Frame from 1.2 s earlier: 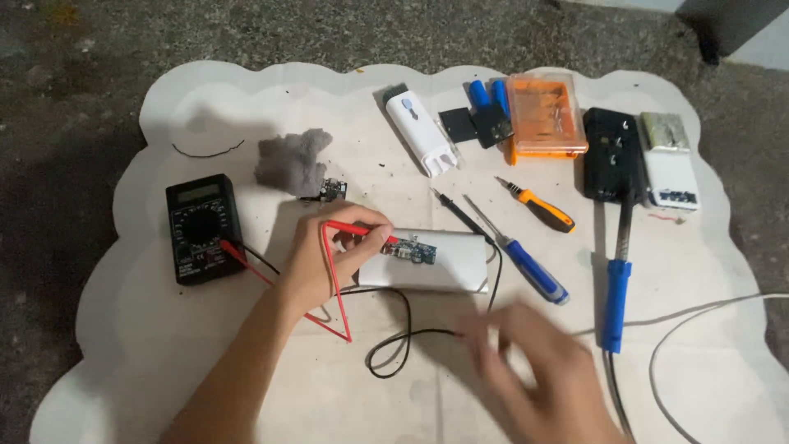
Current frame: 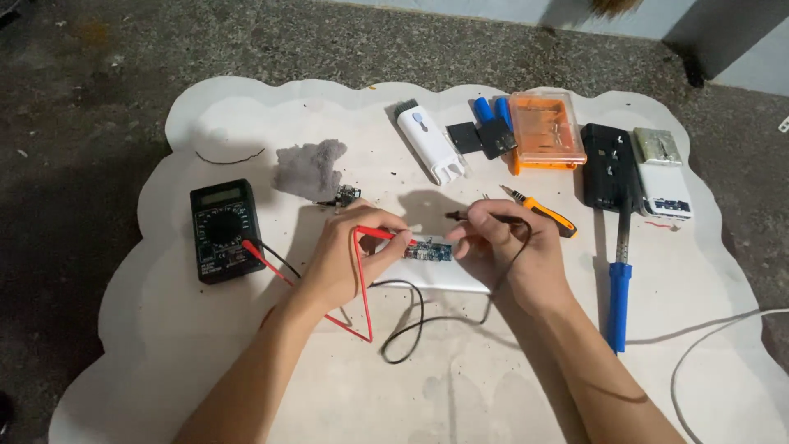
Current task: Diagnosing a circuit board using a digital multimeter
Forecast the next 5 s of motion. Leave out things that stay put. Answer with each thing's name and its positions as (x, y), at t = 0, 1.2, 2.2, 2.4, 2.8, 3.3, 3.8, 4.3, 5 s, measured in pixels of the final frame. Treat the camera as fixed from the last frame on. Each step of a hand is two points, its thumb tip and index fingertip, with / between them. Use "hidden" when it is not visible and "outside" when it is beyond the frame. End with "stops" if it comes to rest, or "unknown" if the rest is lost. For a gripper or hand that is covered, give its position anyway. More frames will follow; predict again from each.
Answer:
red multimeter probe: (385, 234) (384, 236) (381, 236) (379, 236) (380, 237) (378, 238) (380, 238) (376, 235) (365, 229)
black multimeter probe: (481, 217) (472, 224) (467, 227) (470, 230) (478, 232) stops
left hand: (409, 236)/(407, 237) (409, 235)/(411, 234) (405, 237)/(406, 236) (404, 234)/(405, 232) (404, 238)/(405, 236) (403, 239)/(404, 237) (404, 240)/(403, 237) (401, 233)/(401, 231) (388, 228)/(388, 231)
right hand: (466, 217)/(462, 216) (463, 210)/(448, 230) (466, 208)/(450, 232) (472, 208)/(455, 235) (480, 206)/(461, 233) (477, 208)/(459, 233) stops

